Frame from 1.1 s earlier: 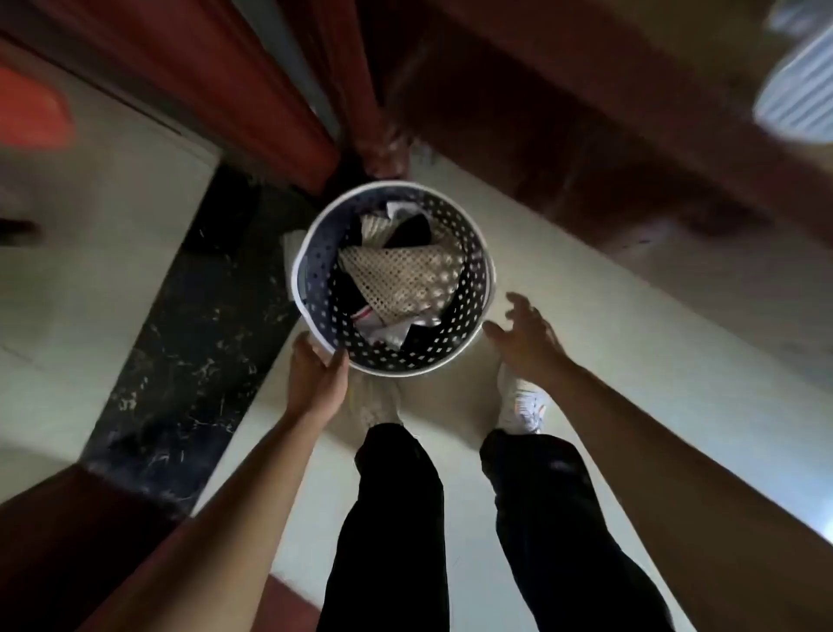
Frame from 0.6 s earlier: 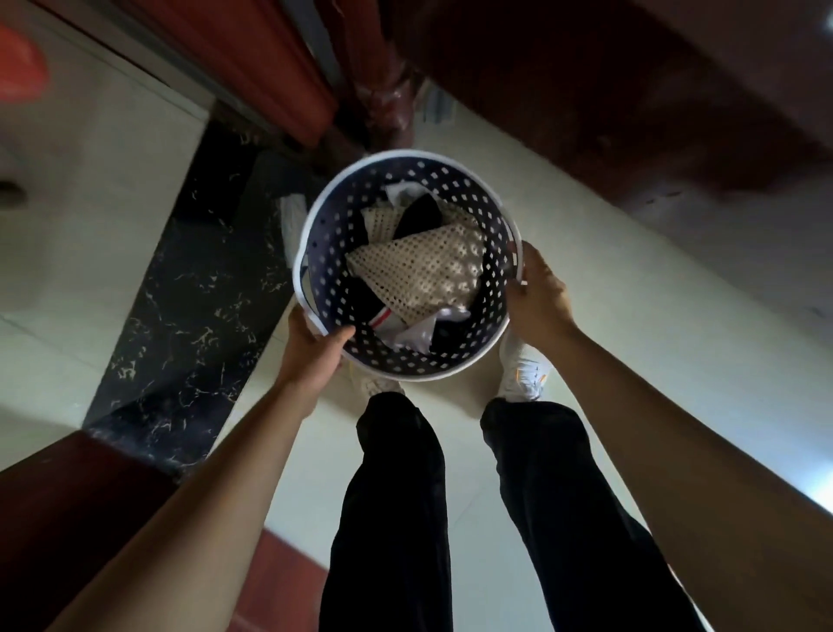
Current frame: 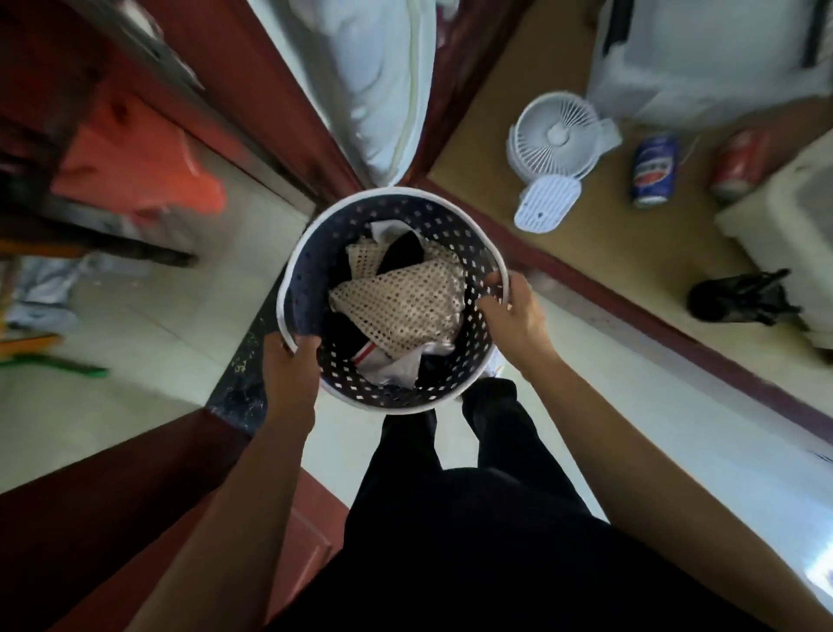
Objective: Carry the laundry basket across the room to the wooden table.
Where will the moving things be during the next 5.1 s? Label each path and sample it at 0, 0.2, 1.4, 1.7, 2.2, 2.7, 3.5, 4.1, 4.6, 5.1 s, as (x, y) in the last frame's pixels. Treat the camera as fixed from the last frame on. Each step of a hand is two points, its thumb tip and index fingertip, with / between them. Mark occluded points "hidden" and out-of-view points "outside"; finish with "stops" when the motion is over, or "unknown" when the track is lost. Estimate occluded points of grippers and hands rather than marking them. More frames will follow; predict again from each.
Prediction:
purple perforated laundry basket with clothes: (393, 300) (399, 279) outside outside outside outside outside outside hidden hidden
left hand: (313, 339)/(304, 339) (291, 318)/(279, 316) outside outside outside outside outside outside unknown
right hand: (484, 300)/(485, 282) (521, 275)/(528, 265) outside outside outside outside outside outside unknown

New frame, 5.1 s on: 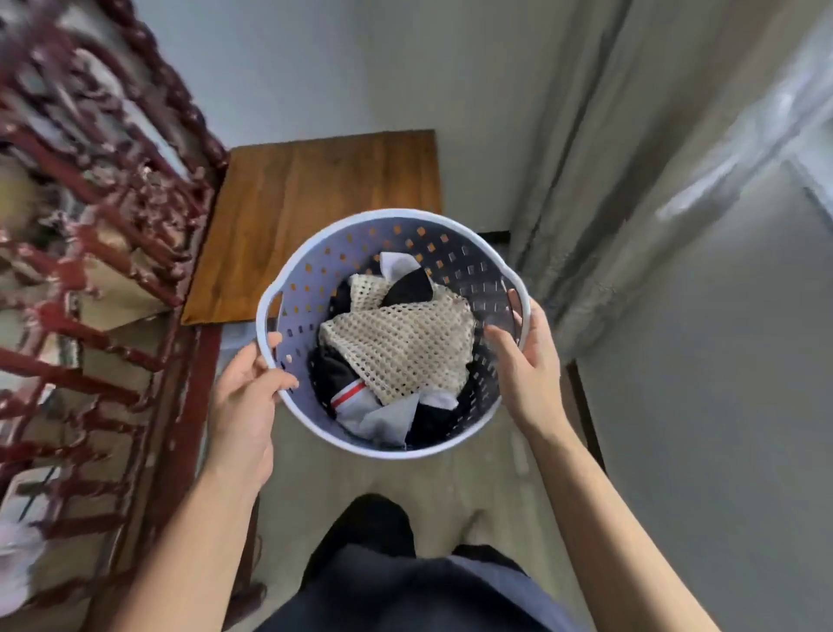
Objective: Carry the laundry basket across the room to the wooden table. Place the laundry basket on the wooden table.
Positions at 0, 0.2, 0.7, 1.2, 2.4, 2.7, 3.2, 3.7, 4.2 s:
purple perforated laundry basket with clothes: (393, 334) (341, 279) (329, 185) (318, 147) (278, 127) (261, 116) (234, 101) (233, 98) (226, 97)
left hand: (295, 380)/(292, 339) (259, 326)/(251, 287) (258, 209)/(259, 185) (264, 182)/(266, 160) (251, 172)/(221, 154) (224, 159)/(202, 140) (193, 138)/(177, 115) (249, 141)/(245, 151) (228, 139)/(223, 152)
right hand: (492, 337)/(498, 296) (427, 269)/(424, 237) (386, 190)/(395, 172) (371, 144)/(368, 126) (318, 142)/(343, 114) (289, 140)/(319, 107) (254, 129)/(281, 104) (266, 120)/(279, 105) (250, 118)/(266, 119)

